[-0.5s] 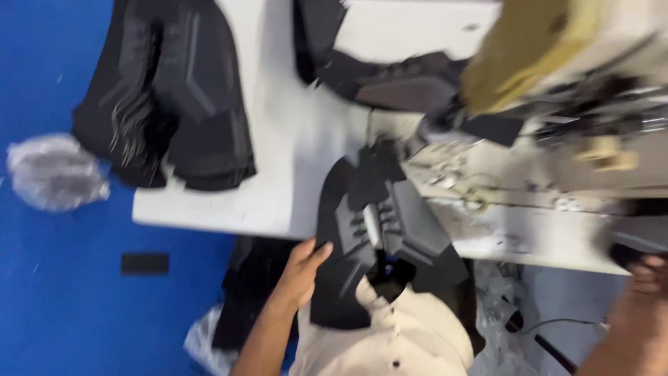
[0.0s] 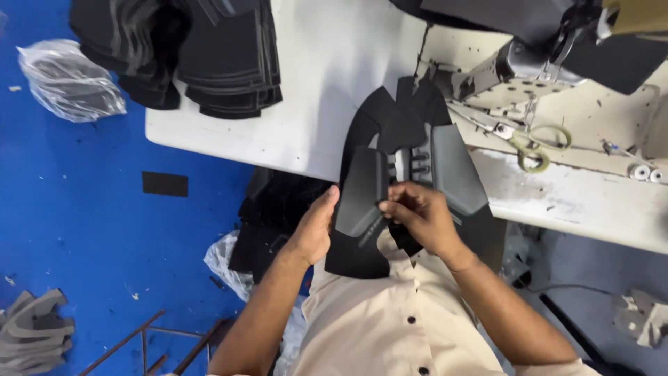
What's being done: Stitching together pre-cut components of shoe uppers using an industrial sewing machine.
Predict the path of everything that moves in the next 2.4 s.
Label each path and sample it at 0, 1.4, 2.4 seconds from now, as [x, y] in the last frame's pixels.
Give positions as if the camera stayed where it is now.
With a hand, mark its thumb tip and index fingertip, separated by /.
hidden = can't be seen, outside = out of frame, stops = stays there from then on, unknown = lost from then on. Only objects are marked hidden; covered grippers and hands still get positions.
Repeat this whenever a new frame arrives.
black shoe upper: [405, 172] [411, 174] [487, 185]
grey side panel piece: [362, 191] [371, 191] [446, 219]
left hand: [334, 189]/[362, 188] [367, 221]/[369, 184] [475, 188]/[509, 161]
right hand: [387, 205]/[388, 199] [395, 214]/[408, 156] [453, 230]/[478, 199]

